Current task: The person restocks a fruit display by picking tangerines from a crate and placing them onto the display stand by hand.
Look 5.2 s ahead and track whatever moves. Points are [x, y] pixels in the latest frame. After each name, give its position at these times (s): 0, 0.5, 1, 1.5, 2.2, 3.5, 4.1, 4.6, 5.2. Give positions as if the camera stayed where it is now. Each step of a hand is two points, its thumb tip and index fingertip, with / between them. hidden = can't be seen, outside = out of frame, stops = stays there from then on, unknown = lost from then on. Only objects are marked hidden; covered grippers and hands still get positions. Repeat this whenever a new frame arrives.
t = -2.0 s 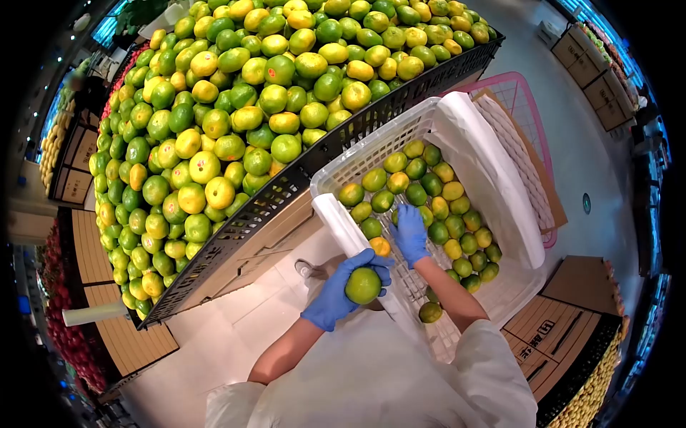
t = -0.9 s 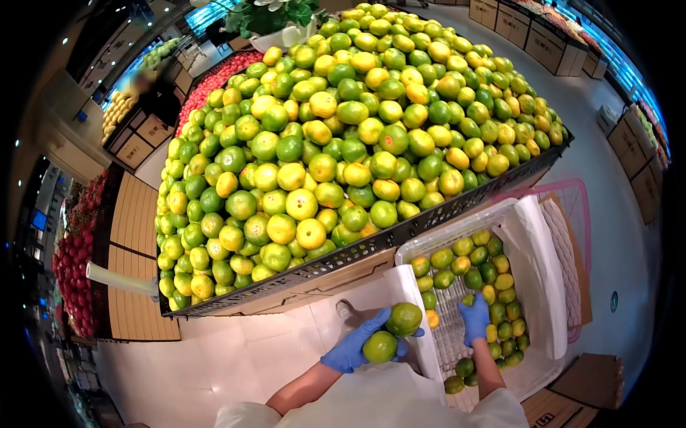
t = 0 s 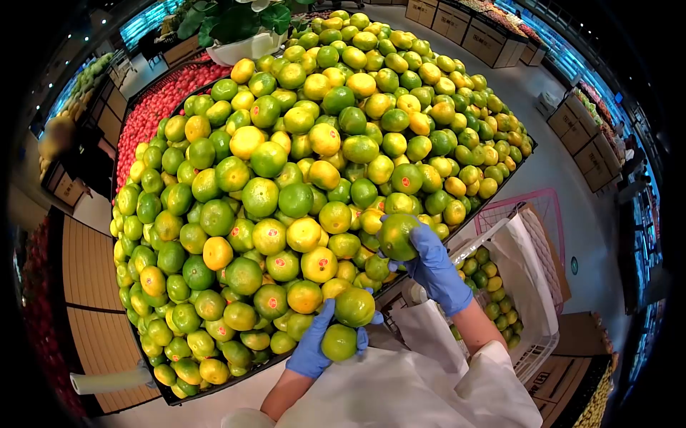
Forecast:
green tangerine: [339, 342] [328, 320] [335, 304] [343, 295] [321, 283] [328, 102] [351, 115] hidden hidden
green-yellow tangerine: [355, 307] [328, 283] [336, 261] [349, 202] [294, 130] [294, 139] stops
green-orange tangerine: [399, 236] [352, 175] stops
left hand: [325, 296]/[366, 293] [297, 280]/[334, 268] [308, 261]/[346, 260] [322, 246]/[364, 250] [301, 265]/[327, 254] [358, 232]/[316, 195] [322, 272]/[294, 245] [436, 324]/[441, 312] [465, 344]/[463, 335]
right hand: [417, 229]/[390, 217] [352, 193]/[344, 155] [353, 268]/[334, 228] [333, 224]/[339, 182] [293, 154]/[282, 111] [326, 128]/[326, 81] [349, 90]/[340, 65] [496, 336]/[498, 328] [454, 327]/[468, 303]

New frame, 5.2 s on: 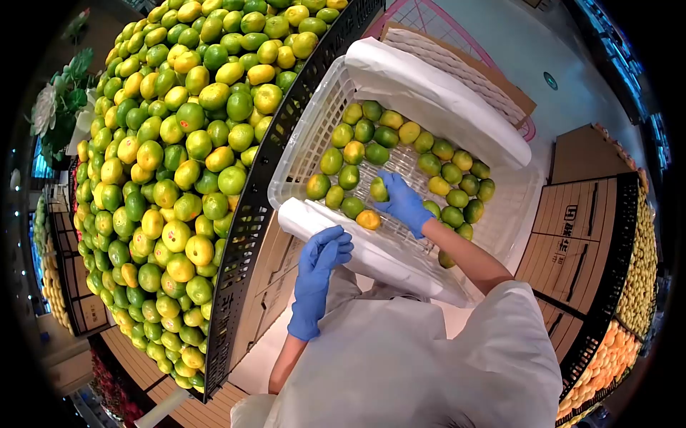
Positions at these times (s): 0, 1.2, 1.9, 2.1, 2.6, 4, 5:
mottled yellow-green tangerine: [379, 189] [339, 259] [295, 294] [293, 296] [254, 306] [199, 314] [223, 307]
green tangerine: [430, 209] [388, 231] [316, 256] [309, 259] [264, 270] [192, 283] [210, 278]
orange-yellow tangerine: [368, 219] hidden [362, 214] [371, 213] [355, 198] [271, 215] hidden
left hand: [332, 243]/[339, 228] [345, 241]/[353, 217] [322, 264]/[310, 231] [308, 268]/[303, 239] [254, 267]/[261, 235] [219, 295]/[215, 251] [258, 290]/[230, 265]
right hand: [376, 209]/[377, 174] [376, 257]/[373, 199] [353, 221]/[364, 211] [358, 217]/[364, 216] [377, 167]/[341, 190] [294, 176]/[271, 188] [261, 282]/[223, 242]

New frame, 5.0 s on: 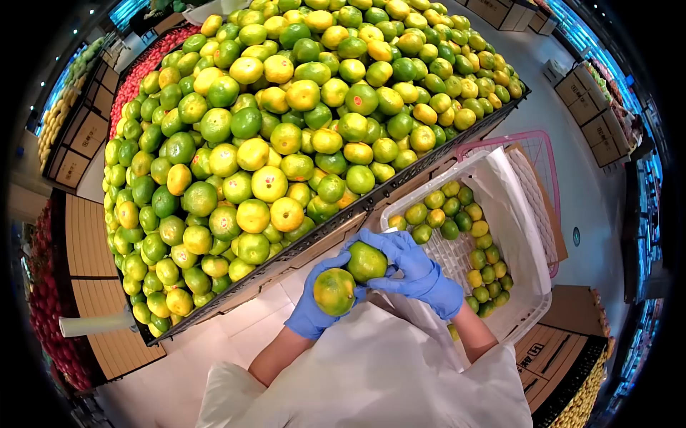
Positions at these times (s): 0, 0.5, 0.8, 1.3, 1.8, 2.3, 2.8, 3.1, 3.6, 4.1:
mottled yellow-green tangerine: [334, 291] [276, 278] [255, 268] [250, 246] [261, 208] [287, 169] [292, 53] [276, 42] [308, 25] hidden
green tangerine: [366, 262] [308, 179] [299, 183] [298, 183] [305, 180] stops
left hand: [364, 290]/[353, 255] [271, 241]/[298, 241] [247, 235]/[275, 243] [227, 229]/[263, 225] [277, 213]/[266, 188] [304, 185]/[268, 153] [273, 176]/[239, 152] [248, 193]/[214, 175] [262, 212]/[244, 190] [382, 237]/[389, 224]
right hand: [370, 285]/[367, 233] [308, 199]/[302, 150] [301, 206]/[290, 162] [305, 208]/[297, 161] [269, 241]/[251, 181] [292, 190]/[284, 146] [283, 70]/[296, 30] [285, 56]/[264, 30] [308, 38]/[302, 15] [466, 244]/[471, 232]

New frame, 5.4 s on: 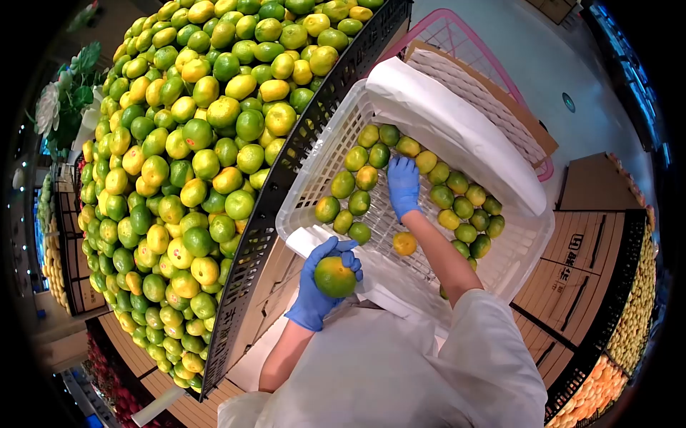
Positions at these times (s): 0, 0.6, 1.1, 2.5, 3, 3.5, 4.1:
green tangerine with orange patch: [334, 277] [362, 285] [339, 292] [232, 334] [229, 320] [234, 296] [206, 297]
dark green tangerine: [399, 163] [387, 255] [332, 263] [169, 328] [167, 325] [172, 317] [156, 249]
yellow-green tangerine: [442, 197] [442, 197] [434, 196] [123, 201] [112, 220] stops
left hand: [326, 242]/[345, 246] [368, 236]/[394, 235] [306, 256]/[336, 239] [157, 337]/[166, 310] [157, 337]/[163, 311] [164, 327]/[174, 308] [160, 344]/[160, 331]
right hand: [396, 170]/[398, 160] [425, 206]/[429, 189] [436, 201]/[440, 186] [121, 204]/[121, 184] [111, 207]/[103, 192] [184, 326]/[163, 313] [164, 251]/[146, 247]

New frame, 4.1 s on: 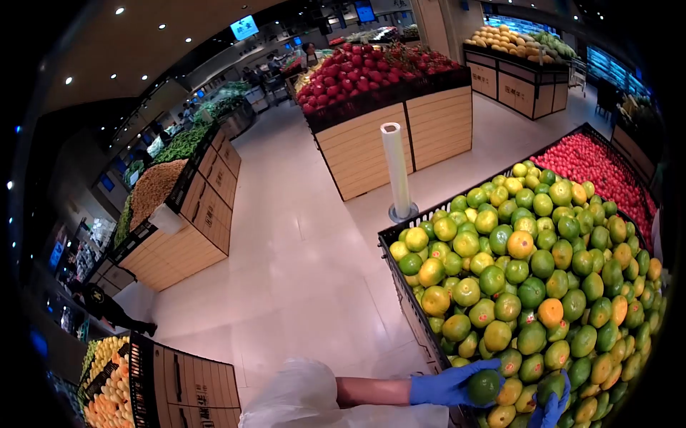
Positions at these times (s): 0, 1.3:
green tangerine with orange patch: [485, 386] [483, 372]
dark green tangerine: [551, 389] [539, 370]
right hand: [543, 395]/[561, 375] [526, 388]/[558, 359]

